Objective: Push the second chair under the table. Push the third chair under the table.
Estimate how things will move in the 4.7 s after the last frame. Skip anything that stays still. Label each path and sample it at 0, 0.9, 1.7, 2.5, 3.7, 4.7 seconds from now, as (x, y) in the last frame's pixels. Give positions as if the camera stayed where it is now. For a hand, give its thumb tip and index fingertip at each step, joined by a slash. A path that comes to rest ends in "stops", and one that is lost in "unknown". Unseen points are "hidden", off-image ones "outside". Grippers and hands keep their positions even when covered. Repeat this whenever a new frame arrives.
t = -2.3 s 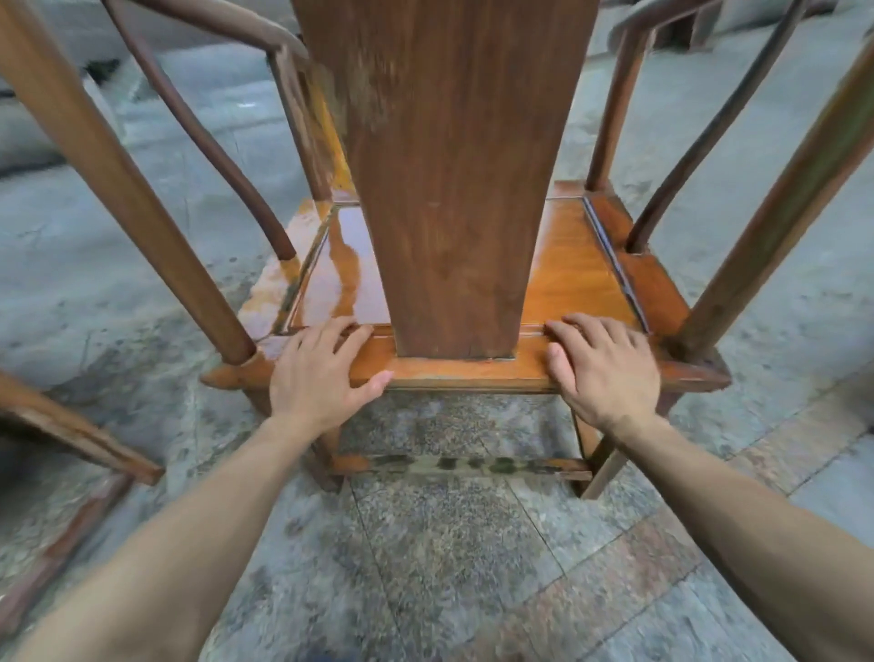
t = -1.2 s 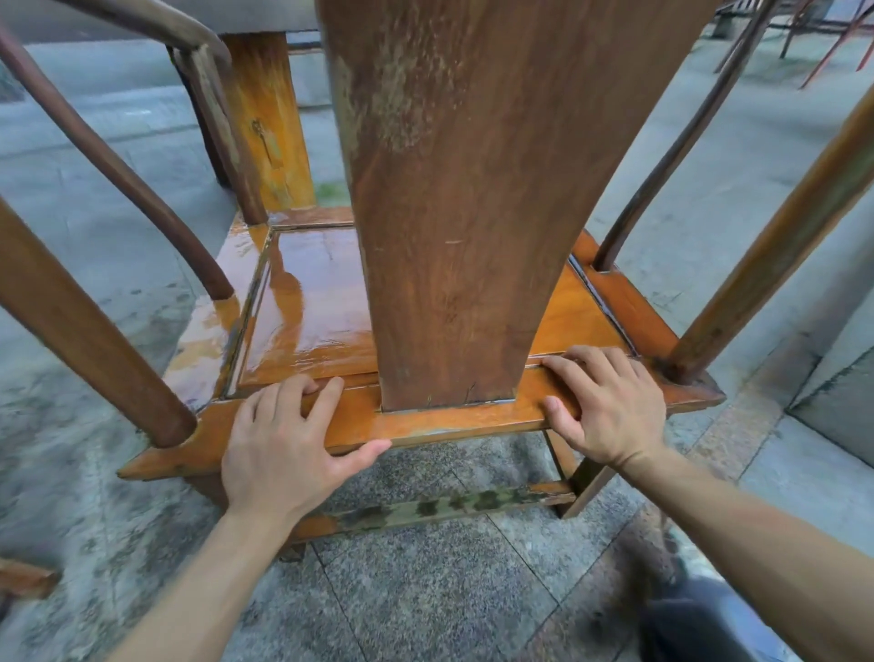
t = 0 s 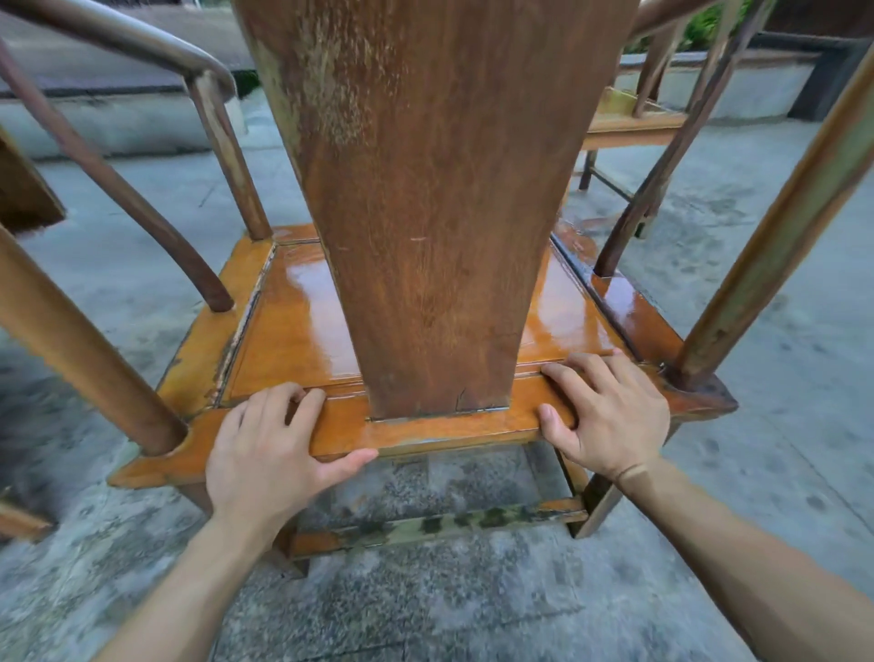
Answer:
wooden armchair with scuffed backrest: (430, 314) (426, 277) (466, 262) stops
left hand: (370, 436)/(310, 396) (399, 388)/(343, 363) unknown
right hand: (546, 388)/(555, 360) (539, 348)/(544, 329) unknown

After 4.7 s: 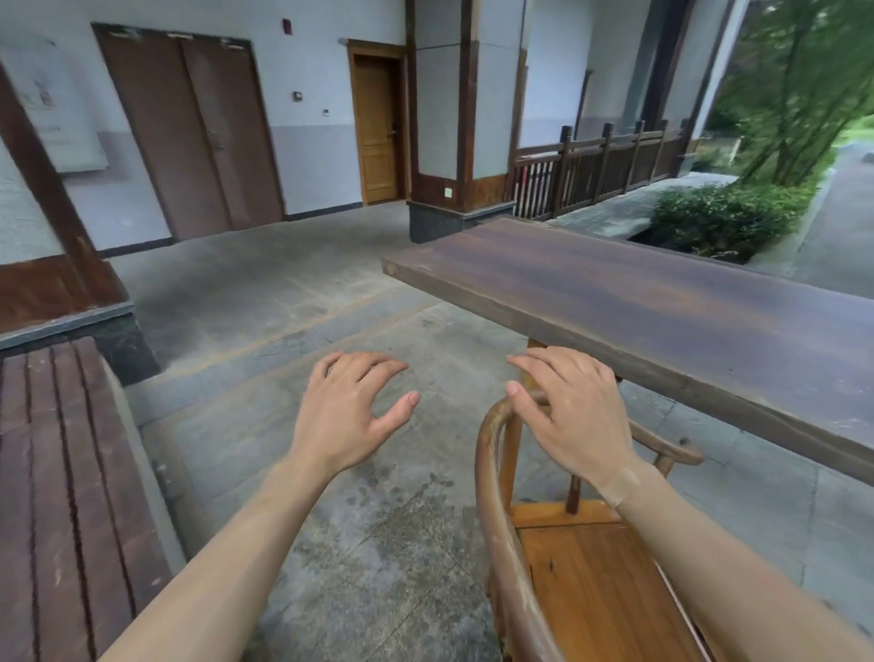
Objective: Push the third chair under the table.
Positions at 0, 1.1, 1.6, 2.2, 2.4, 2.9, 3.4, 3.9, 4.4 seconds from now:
wooden round-back armchair: (594, 566) (594, 566) (594, 566) (594, 566) (594, 566) (594, 566) (610, 639) (618, 645) (632, 660)
left hand: (411, 389)/(401, 369) (511, 287)/(522, 283) (492, 339)/(517, 341) (468, 354)/(498, 357) (439, 392)/(463, 393) (473, 543)/(490, 536) (499, 592)/(522, 572) (505, 596)/(527, 571) (516, 612)/(533, 581)
right hand: (516, 382)/(516, 363) (546, 297)/(567, 298) (510, 374)/(541, 389) (464, 417)/(495, 437) (430, 479)/(448, 498) (477, 647)/outside outside outside outside

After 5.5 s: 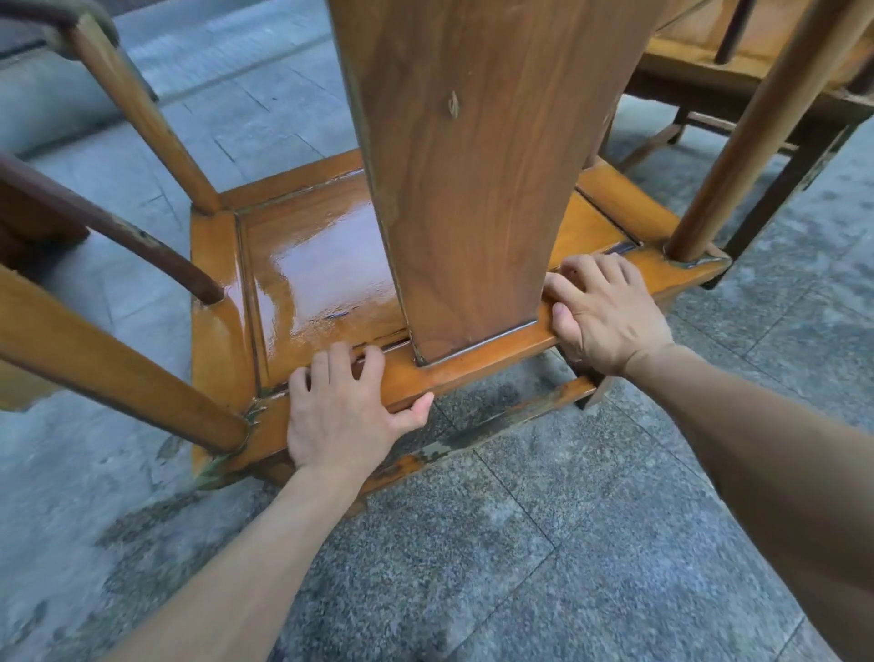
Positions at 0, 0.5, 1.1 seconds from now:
wooden round-back armchair: (423, 259) (434, 244) (443, 234)
left hand: (423, 392)/(360, 366) (440, 374)/(373, 352) (462, 353)/(394, 339)
right hand: (556, 304)/(551, 280) (567, 283)/(558, 263) (571, 263)/(563, 245)

